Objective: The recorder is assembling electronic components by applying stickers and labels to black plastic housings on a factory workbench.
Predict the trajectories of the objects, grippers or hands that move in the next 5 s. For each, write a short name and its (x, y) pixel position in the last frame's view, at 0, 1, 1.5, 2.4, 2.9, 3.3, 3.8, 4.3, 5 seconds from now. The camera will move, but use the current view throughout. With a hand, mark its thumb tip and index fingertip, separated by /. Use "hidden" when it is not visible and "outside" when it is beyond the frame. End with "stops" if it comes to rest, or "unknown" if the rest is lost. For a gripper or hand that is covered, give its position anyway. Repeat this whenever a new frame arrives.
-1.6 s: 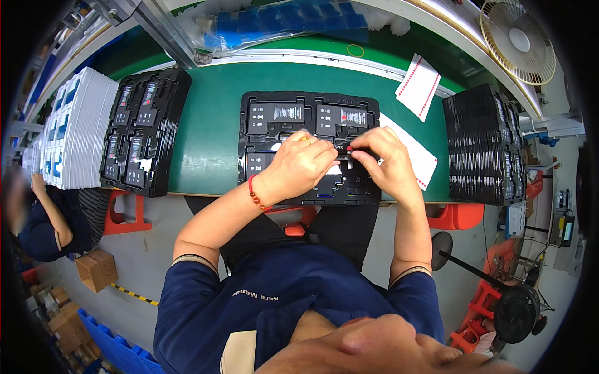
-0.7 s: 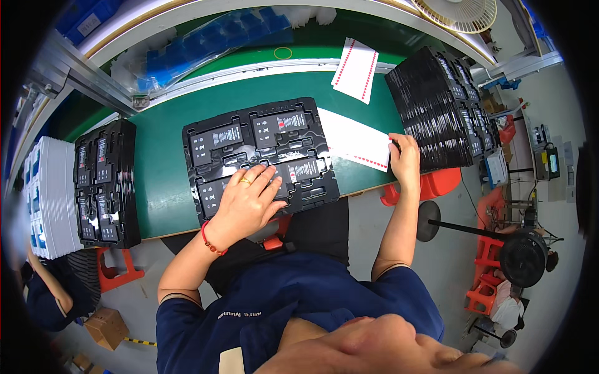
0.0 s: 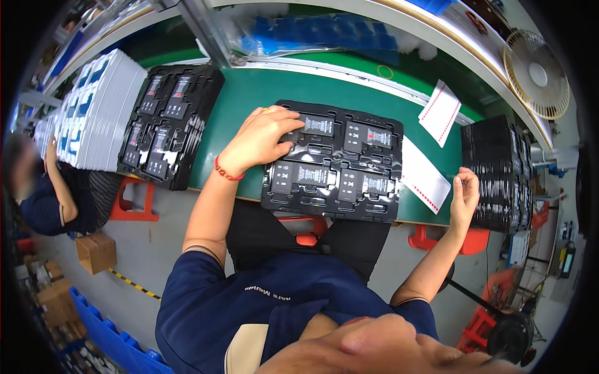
white sticker sheet with red tabs: (424, 176) (424, 176) (424, 176) (413, 175) (420, 112) (360, 114) (377, 131) (366, 141) (354, 134)
black phone battery: (312, 124) (301, 116) (297, 113) (319, 126) stops
left hand: (287, 142)/(300, 124) (300, 120)/(301, 115) (298, 119)/(299, 113) (292, 125)/(289, 123) (353, 108)/(354, 87) (337, 104)/(338, 99) (344, 115)/(345, 104) (345, 120)/(347, 116) (336, 107)/(334, 104)
right hand: (455, 178)/(456, 176) (313, 114)/(312, 100) (315, 115)/(319, 111) (411, 175)/(422, 163) (432, 117)/(425, 103) (364, 114)/(382, 91) (347, 124)/(355, 110) (350, 130)/(355, 114) (358, 133)/(368, 116)

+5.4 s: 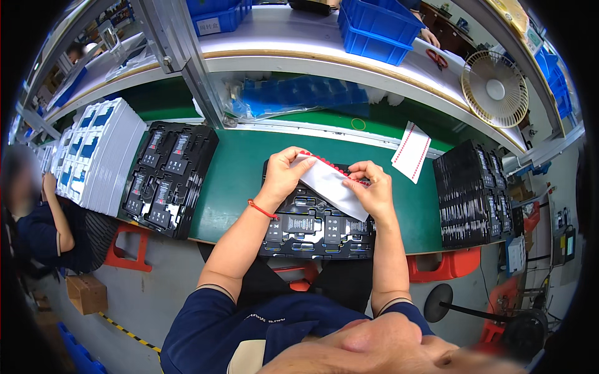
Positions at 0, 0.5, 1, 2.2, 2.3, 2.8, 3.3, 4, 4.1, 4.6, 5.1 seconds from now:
white sticker sheet with red tabs: (332, 185) (331, 183) (334, 177) (365, 187) (402, 185) (402, 191) (408, 198) stops
left hand: (313, 160)/(312, 158) (307, 156)/(306, 154) (305, 154)/(303, 151) (302, 155)/(306, 155) (293, 147)/(298, 147) (301, 165)/(303, 165) (278, 244)/(290, 225) (286, 224)/(288, 217) (289, 221)/(289, 215) stops
right hand: (344, 184)/(352, 170) (353, 187)/(361, 174) (356, 185)/(364, 177) (411, 183)/(406, 184) (432, 192)/(427, 192) (413, 182)/(420, 176) (393, 166)/(393, 164) (320, 195)/(321, 194) (306, 201)/(306, 194) (299, 211)/(295, 196) (302, 212)/(301, 205)

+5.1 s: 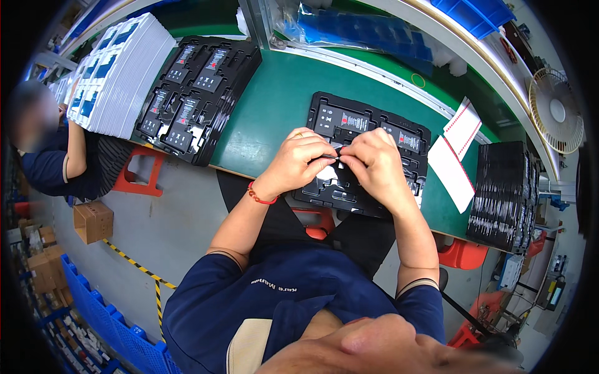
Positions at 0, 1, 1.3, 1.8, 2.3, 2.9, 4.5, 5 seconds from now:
white sticker sheet with red tabs: (451, 174) (451, 174) (451, 174) (451, 174) (451, 174) (451, 174) (459, 184) (463, 171)
black plastic battery tray: (361, 157) (352, 157) (350, 151) (342, 145) (288, 111) (176, 104) (193, 93) (193, 93)
black phone battery: (331, 156) (155, 110) stops
left hand: (332, 161)/(332, 156) (290, 165)/(284, 143) (283, 155)/(283, 134) (293, 133)/(289, 120) (216, 141)/(223, 129) (161, 147)/(155, 142) (318, 140)/(350, 119) (321, 135)/(349, 114)
right hand: (348, 156)/(350, 148) (406, 170)/(412, 169) (408, 165)/(409, 168) (411, 160)/(405, 167) (420, 167)/(415, 169) (428, 168)/(424, 172) (436, 144)/(438, 142) (441, 145)/(441, 147)

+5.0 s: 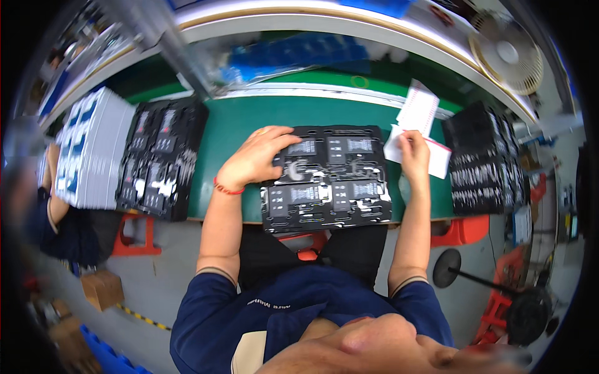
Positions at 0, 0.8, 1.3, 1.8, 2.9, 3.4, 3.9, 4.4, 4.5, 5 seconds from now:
white sticker sheet with red tabs: (426, 154) (325, 114) (325, 114) (325, 114) (343, 113) (412, 141) (415, 153) (409, 155) (417, 163) (417, 163)
black phone battery: (299, 148) (302, 140) (291, 136) (290, 136) (300, 149) (296, 148) stops
black phone battery: (295, 196) (295, 196) (295, 196) (295, 196) (295, 196) (295, 196) (295, 196) (303, 193) (301, 191) (292, 181)
left hand: (277, 166)/(296, 139) (285, 146)/(288, 140) (287, 140)/(286, 134) (287, 141)/(287, 136) (289, 171)/(287, 153) (286, 159)/(284, 147) (279, 170)/(277, 157) (283, 215)/(290, 200) (284, 211)/(287, 199) (292, 185)/(289, 180)
right hand: (399, 136)/(400, 138) (324, 121)/(325, 122) (295, 130)/(289, 116) (296, 133)/(288, 117) (369, 108)/(387, 93) (434, 166)/(450, 157) (411, 125)/(414, 122) (413, 138)/(413, 138) (417, 141)/(416, 140) (308, 167)/(306, 159)

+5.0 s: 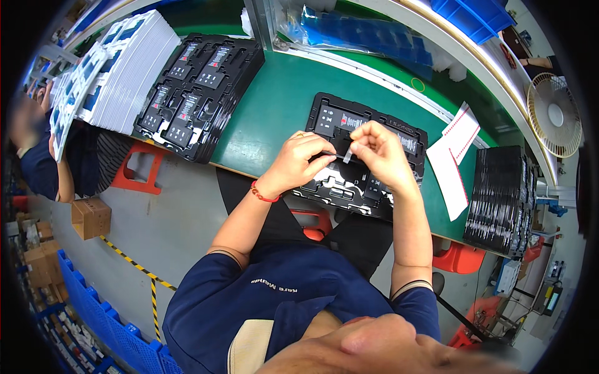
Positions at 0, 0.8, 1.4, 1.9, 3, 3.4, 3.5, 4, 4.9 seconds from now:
black phone battery: (333, 155) (330, 155) (332, 155) (331, 156) (335, 157) (359, 167) stops
left hand: (331, 159)/(330, 154) (331, 159)/(330, 155) (331, 159)/(330, 156) (330, 160)/(331, 156) (329, 161)/(332, 156) (320, 192)/(318, 171) (321, 195)/(319, 172) (372, 155)/(386, 141) (380, 150)/(383, 137)
right hand: (352, 147)/(353, 139) (340, 155)/(343, 143) (349, 149)/(349, 134) (343, 152)/(343, 132) (344, 162)/(347, 158) (392, 150)/(401, 136) (434, 147)/(441, 141) (439, 153)/(442, 151) (405, 134)/(407, 125)

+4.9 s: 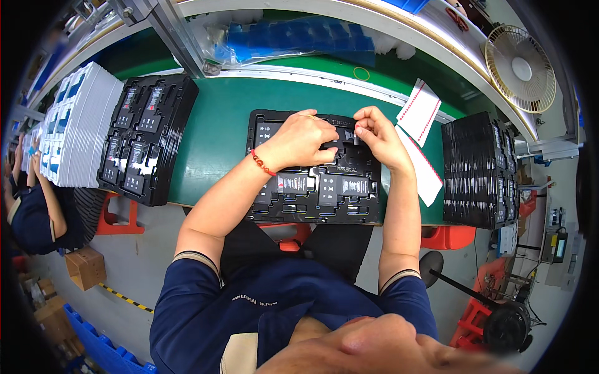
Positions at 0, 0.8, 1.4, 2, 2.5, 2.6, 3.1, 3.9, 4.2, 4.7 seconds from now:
left hand: (332, 152)/(332, 138) (338, 135)/(335, 131) (339, 135)/(336, 131) (329, 156)/(332, 141) (325, 188)/(331, 176) (324, 205)/(333, 191) (333, 199)/(331, 188) unknown
right hand: (356, 128)/(356, 119) (353, 133)/(355, 119) (358, 137)/(359, 130) (410, 140)/(415, 132) (410, 151)/(411, 151) (411, 155)/(411, 155) (366, 173)/(365, 162) (353, 177)/(353, 159) (365, 176)/(366, 165) (363, 179)/(364, 174)

